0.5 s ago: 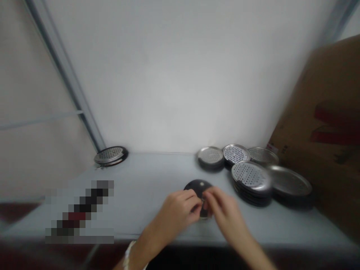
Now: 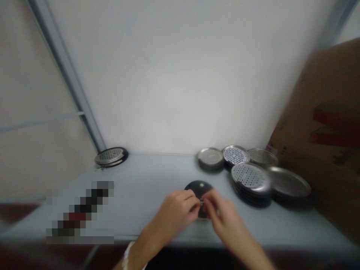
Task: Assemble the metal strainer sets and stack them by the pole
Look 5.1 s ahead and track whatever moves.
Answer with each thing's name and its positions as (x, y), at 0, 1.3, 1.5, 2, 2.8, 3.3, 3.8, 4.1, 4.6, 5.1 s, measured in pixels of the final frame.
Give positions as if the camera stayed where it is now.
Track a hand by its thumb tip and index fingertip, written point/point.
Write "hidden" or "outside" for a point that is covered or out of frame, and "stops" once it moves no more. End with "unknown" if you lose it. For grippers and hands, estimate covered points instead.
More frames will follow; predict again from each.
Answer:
left hand: (196, 203)/(198, 209) (201, 203)/(200, 204) (200, 203)/(196, 203) (198, 199)/(197, 201) (200, 203)/(198, 206) (199, 200)/(198, 204) (199, 201)/(195, 206) (200, 205)/(195, 209) (199, 203)/(198, 208) (199, 201)/(198, 207)

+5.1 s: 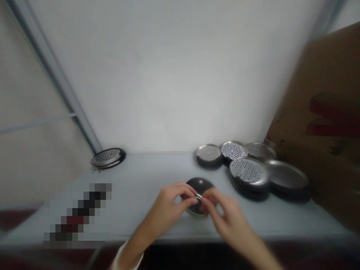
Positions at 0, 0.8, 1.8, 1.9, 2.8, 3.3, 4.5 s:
small metal clip: (199, 197) (199, 199) (198, 200) (197, 200) (197, 201) (200, 204) (199, 209)
left hand: (197, 198)/(197, 205) (197, 201)/(197, 207) (199, 202)/(197, 207) (199, 203)/(198, 204) (196, 201)/(197, 204) (195, 203)/(199, 205) (194, 207)/(197, 211)
right hand: (204, 200)/(202, 209) (203, 202)/(203, 213) (202, 203)/(201, 212) (201, 203)/(200, 211) (201, 204)/(200, 209) (208, 205)/(203, 209) (205, 210)/(204, 216)

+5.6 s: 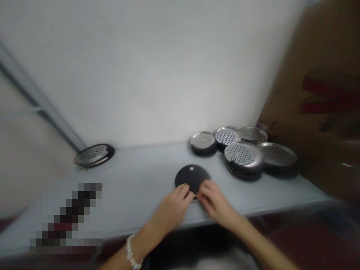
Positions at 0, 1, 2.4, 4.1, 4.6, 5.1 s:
strainer set with black cover: (192, 181) (192, 181) (194, 182) hidden hidden (91, 150)
left hand: (182, 200)/(191, 197) (184, 199)/(192, 195) (192, 204)/(193, 187) unknown
right hand: (200, 196)/(198, 202) (200, 196)/(191, 196) (203, 197)/(196, 197) (201, 192)/(200, 200) (199, 194)/(199, 202) (196, 195)/(195, 203)

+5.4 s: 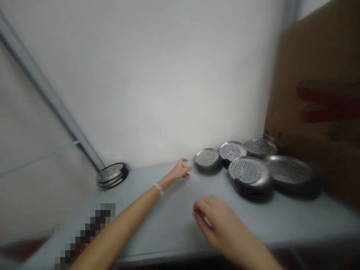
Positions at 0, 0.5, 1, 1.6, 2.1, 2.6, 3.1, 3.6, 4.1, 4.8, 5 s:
flat perforated metal disc: (206, 157) (207, 158) (198, 175) (190, 187) (190, 195) (179, 194) (180, 192) (180, 192) (180, 192) (182, 190) (179, 190)
black round cover: hidden (211, 170) (198, 190) (185, 206) (189, 205) (201, 197) (203, 197) (206, 192) stops
rimmed perforated steel plate: hidden hidden (198, 176) (187, 189) (185, 197) (173, 197) (173, 194) stops
left hand: (193, 168)/(189, 163) (202, 174)/(199, 165) (193, 196)/(189, 185) (190, 220)/(189, 201) (182, 219)/(186, 212) (174, 214)/(174, 212) (169, 214)/(172, 208) unknown
right hand: (199, 215)/(198, 223) (201, 207)/(200, 214) (206, 203)/(199, 199) (201, 215)/(192, 206) (207, 218)/(208, 208) (223, 211)/(224, 203) (222, 205)/(224, 201) (223, 204)/(225, 201) (223, 204)/(224, 202) (215, 201)/(214, 198) (209, 204)/(207, 200)

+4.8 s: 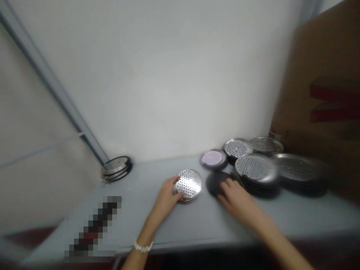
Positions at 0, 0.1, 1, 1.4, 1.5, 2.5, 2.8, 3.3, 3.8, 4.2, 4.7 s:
flat perforated metal disc: (188, 184) (185, 184) (154, 193) (153, 204) (154, 204) (147, 205) stops
rimmed perforated steel plate: (188, 187) (188, 187) (188, 187) (188, 187) (188, 187) (186, 197) (187, 203) (198, 202) (209, 194) (208, 204) (196, 214)
solid shallow steel tray: hidden hidden hidden hidden hidden (183, 211) (180, 215) (180, 206) (183, 185) (181, 183) (178, 179)
left hand: (181, 192)/(180, 178) (180, 191)/(177, 179) (150, 196)/(147, 189) (149, 201)/(144, 204) (151, 200)/(146, 204) (172, 200)/(180, 189) (174, 197)/(183, 191) (172, 195)/(179, 192) (168, 189)/(174, 183) (178, 197)/(182, 194) (175, 191)/(176, 191)
right hand: (222, 195)/(221, 192) (216, 197)/(213, 194) (200, 214)/(192, 195) (199, 214)/(193, 195) (199, 214)/(193, 195) (201, 201)/(198, 191) (204, 201)/(202, 203) (214, 192)/(214, 198) (224, 185)/(227, 193) (226, 192)/(229, 199) (215, 203)/(214, 210)

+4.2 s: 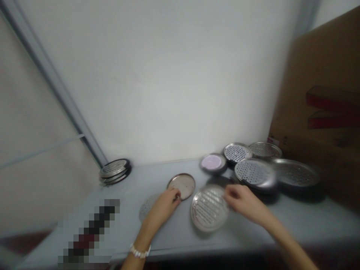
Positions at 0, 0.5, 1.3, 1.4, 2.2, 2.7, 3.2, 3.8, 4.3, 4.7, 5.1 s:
rimmed perforated steel plate: (210, 208) (197, 219) (193, 225) (192, 223) (192, 223) (193, 224) (194, 225) (195, 222) stops
solid shallow steel tray: (181, 187) (178, 183) hidden hidden (181, 185) (189, 184) stops
right hand: (226, 197)/(229, 204) (216, 208)/(215, 215) (210, 213)/(210, 223) (210, 213)/(210, 223) (209, 215)/(211, 224) (212, 215)/(211, 220) (215, 212)/(211, 213) (216, 210)/(211, 207) (215, 211)/(210, 206) (214, 210)/(210, 208) (213, 209)/(212, 210)

